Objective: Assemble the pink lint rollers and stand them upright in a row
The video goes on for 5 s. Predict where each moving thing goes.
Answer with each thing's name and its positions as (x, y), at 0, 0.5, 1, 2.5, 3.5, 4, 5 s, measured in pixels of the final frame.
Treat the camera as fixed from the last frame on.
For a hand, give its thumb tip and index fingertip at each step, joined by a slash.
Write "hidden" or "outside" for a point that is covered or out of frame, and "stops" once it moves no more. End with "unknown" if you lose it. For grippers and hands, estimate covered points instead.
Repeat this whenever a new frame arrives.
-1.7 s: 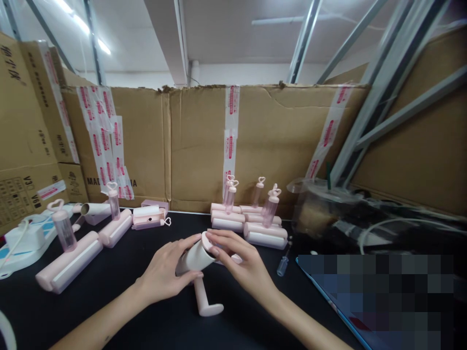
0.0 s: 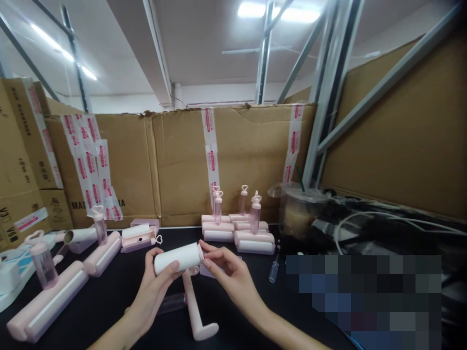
white adhesive roll: (177, 260) (182, 263) (209, 247) (202, 254) (201, 253) (204, 254) (187, 277)
round pink end cap: (201, 253) (206, 256) hidden hidden hidden hidden (213, 276)
pink roller frame with handle: (193, 303) (193, 303) (193, 303) (187, 272) (187, 272) (193, 271) (191, 296)
left hand: (174, 259)/(165, 250) (177, 267)/(175, 250) (179, 315)/(181, 269) (183, 281)/(181, 269) (186, 283)/(183, 271) (194, 285)/(187, 270) (184, 267)/(181, 274)
right hand: (207, 261)/(207, 261) (210, 268)/(210, 242) (221, 248)/(215, 244) (214, 249)/(208, 249) (214, 255)/(208, 245) (219, 246)/(216, 257) (204, 277)/(199, 263)

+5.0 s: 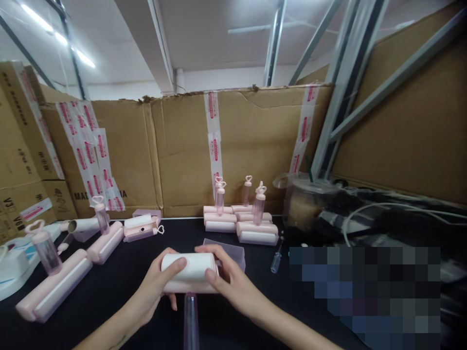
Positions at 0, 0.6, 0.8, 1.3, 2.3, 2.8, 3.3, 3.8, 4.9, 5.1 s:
white adhesive roll: (188, 267) (190, 270) (190, 272) (185, 269) (192, 280) (185, 271) (179, 290) (180, 305) (175, 278) (193, 255)
round pink end cap: (215, 266) (214, 266) (215, 267) (210, 270) (213, 275) (208, 270) (200, 281) hidden hidden hidden
pink roller frame with handle: (190, 287) (193, 291) (194, 293) (187, 289) (197, 304) (187, 291) (185, 313) (183, 329) (187, 282) (202, 268)
left hand: (184, 257)/(182, 264) (184, 260)/(182, 266) (185, 262)/(180, 270) (180, 259)/(182, 258) (188, 266)/(192, 273) (184, 263)/(181, 267) (198, 311)/(205, 292) (208, 324)/(210, 315) (193, 247)/(201, 259) (183, 227)/(198, 233)
right hand: (205, 268)/(200, 254) (209, 253)/(211, 276) (209, 253)/(215, 277) (206, 258)/(211, 273) (207, 259)/(220, 274) (206, 260)/(220, 274) (196, 268)/(210, 281) (196, 298)/(214, 293) (216, 282)/(193, 271) (217, 269)/(211, 251)

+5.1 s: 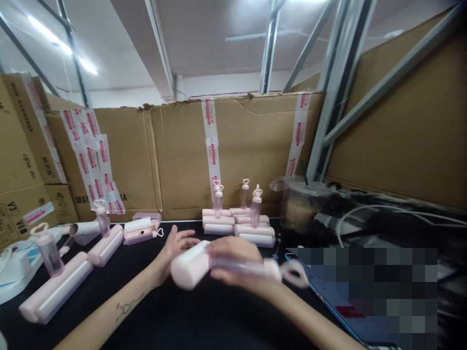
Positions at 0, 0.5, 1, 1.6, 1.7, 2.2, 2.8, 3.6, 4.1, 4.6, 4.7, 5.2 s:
white adhesive roll: (190, 256) (217, 265) (217, 272) (214, 242) stops
pink roller frame with handle: (197, 268) (219, 253) (217, 260) (214, 232) stops
translucent purple roller cover: (219, 262) (221, 275) (217, 278) (213, 248) stops
white adhesive roll: (138, 225) (138, 225) (138, 225) (138, 225) (138, 225) (138, 225) (154, 267) (192, 261) stops
pink roller frame: (141, 233) (141, 233) (141, 233) (141, 233) (141, 233) (141, 233) (163, 277) (200, 282) (212, 253) (207, 258) (206, 259) (203, 261)
translucent handle with heart loop: (143, 239) (143, 239) (143, 239) (143, 239) (143, 239) (143, 239) (162, 290) (202, 309) (181, 265) (186, 266) (185, 267) (179, 284)
translucent purple roller cover: (147, 217) (147, 217) (147, 217) (147, 217) (147, 217) (154, 227) (165, 245) (196, 249) stops
left hand: (180, 230)/(196, 235) (208, 276)/(204, 253) (207, 278)/(202, 254) (197, 252)/(185, 242) (195, 257)/(185, 250) (178, 283)/(168, 275) (166, 252)/(164, 239) (189, 315)/(198, 296) (186, 259)/(191, 258) (191, 272)/(195, 263) (190, 271)/(193, 261) (191, 269)/(195, 283)
right hand: (212, 269)/(207, 252) (217, 237)/(221, 247) (211, 245)/(222, 251) (206, 221)/(214, 209) (211, 211)/(224, 198) (138, 228)/(136, 216) (165, 279)/(164, 254) (208, 290)/(206, 278) (211, 257)/(205, 242) (208, 252)/(199, 247) (206, 255)/(199, 245) (204, 266)/(195, 251)

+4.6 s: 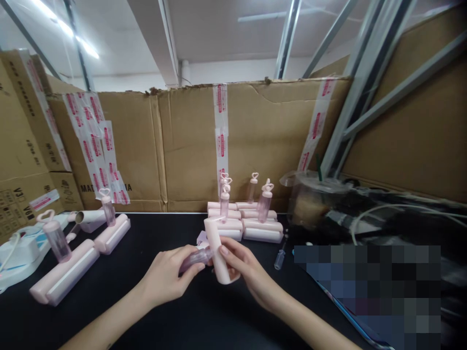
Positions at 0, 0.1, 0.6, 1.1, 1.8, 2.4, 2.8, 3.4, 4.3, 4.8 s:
white adhesive roll: (208, 256) (208, 256) (208, 256) (208, 256) (203, 255) (179, 255) (170, 260) (178, 276) (189, 251) (190, 251)
pink roller frame: (217, 252) (215, 252) (211, 254) (211, 264) (178, 266) (179, 282) stops
translucent handle with heart loop: (195, 259) (194, 259) (187, 275) (182, 292) (149, 281) (134, 287) stops
round pink end cap: hidden hidden hidden hidden hidden (227, 260) (218, 260) (203, 251) (211, 250) (217, 254)
left hand: (201, 265)/(203, 256) (199, 264)/(201, 254) (200, 262)/(203, 276) (201, 264)/(208, 282) (159, 280)/(157, 265) (187, 255)/(187, 239) (181, 242)/(177, 233) (197, 273)/(195, 254) (173, 236)/(179, 237) (179, 237)/(181, 238)
right hand: (219, 246)/(208, 240) (217, 249)/(208, 238) (214, 259)/(204, 244) (213, 270)/(201, 255) (211, 264)/(202, 246) (216, 264)/(210, 252) (223, 262)/(216, 260) (212, 282)/(196, 256) (217, 242)/(214, 242) (216, 248)/(208, 235)

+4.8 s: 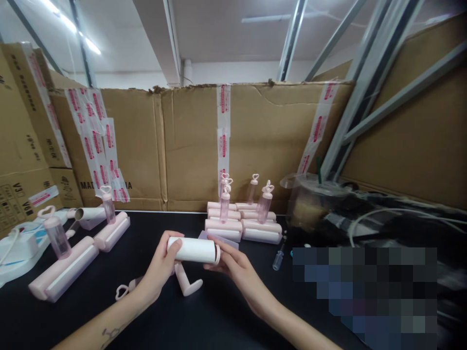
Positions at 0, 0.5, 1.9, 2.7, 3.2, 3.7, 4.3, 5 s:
white adhesive roll: (192, 250) (196, 249) (207, 240) (204, 240) (202, 241) (214, 227) (203, 243) (195, 258)
pink roller frame: (183, 279) (183, 279) (183, 279) (183, 279) (183, 279) (179, 272) (194, 261) (195, 277)
translucent handle with heart loop: (136, 285) (136, 285) (136, 285) (136, 285) (144, 284) (151, 284) (174, 296) (177, 316)
round pink end cap: (217, 254) (221, 250) hidden hidden hidden hidden hidden (216, 265)
round pink end cap: hidden hidden hidden (181, 235) (181, 231) (197, 212) (180, 236) hidden
left hand: (180, 236)/(182, 237) (183, 239)/(186, 239) (167, 253)/(173, 244) (181, 237)/(185, 224) (189, 255)/(182, 218) (180, 258)/(179, 231) (197, 261)/(180, 231) (188, 244)/(188, 243)
right hand: (217, 247)/(208, 234) (222, 245)/(213, 230) (228, 236)/(218, 231) (223, 241)/(218, 227) (217, 253)/(216, 230) (232, 233)/(223, 232) (221, 245)/(212, 236) (217, 252)/(211, 264)

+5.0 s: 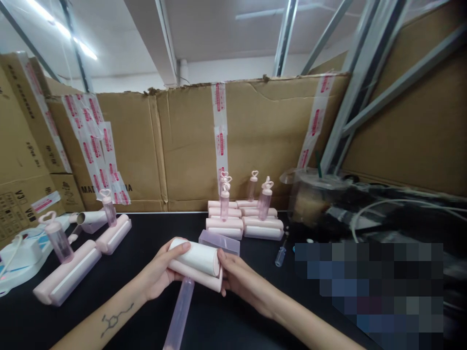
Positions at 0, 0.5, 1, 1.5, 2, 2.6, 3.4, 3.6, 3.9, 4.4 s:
white adhesive roll: (196, 257) (199, 262) (198, 263) (200, 262) (197, 254) (219, 238) (208, 271) (210, 273) (210, 279) (175, 242)
pink roller frame: (194, 275) (200, 281) (201, 283) (199, 283) (197, 270) (221, 225) (210, 256) (211, 259) (209, 262) (174, 232)
translucent handle with heart loop: (180, 315) (194, 320) (196, 323) (195, 318) (196, 314) (245, 211) (219, 227) (218, 230) (209, 241) (171, 217)
translucent purple roller cover: (220, 243) (220, 243) (220, 243) (220, 243) (220, 243) (220, 243) (207, 287) (209, 288) (207, 285) (175, 247)
round pink end cap: (217, 263) (220, 266) (221, 265) (224, 268) (223, 255) hidden hidden hidden hidden hidden
left hand: (188, 243)/(189, 242) (192, 251)/(200, 255) (192, 250)/(201, 257) (192, 250)/(191, 251) (191, 249)/(190, 243) (194, 257)/(191, 233) (199, 291)/(201, 251) (199, 291)/(201, 256) (200, 295)/(199, 256) (168, 245)/(168, 226)
right hand: (217, 250)/(212, 262) (218, 248)/(226, 264) (216, 248)/(227, 263) (221, 241)/(222, 255) (214, 271)/(216, 231) (228, 233)/(222, 228) (214, 258)/(208, 249) (216, 264)/(212, 252) (212, 271)/(208, 265) (207, 289)/(194, 271)

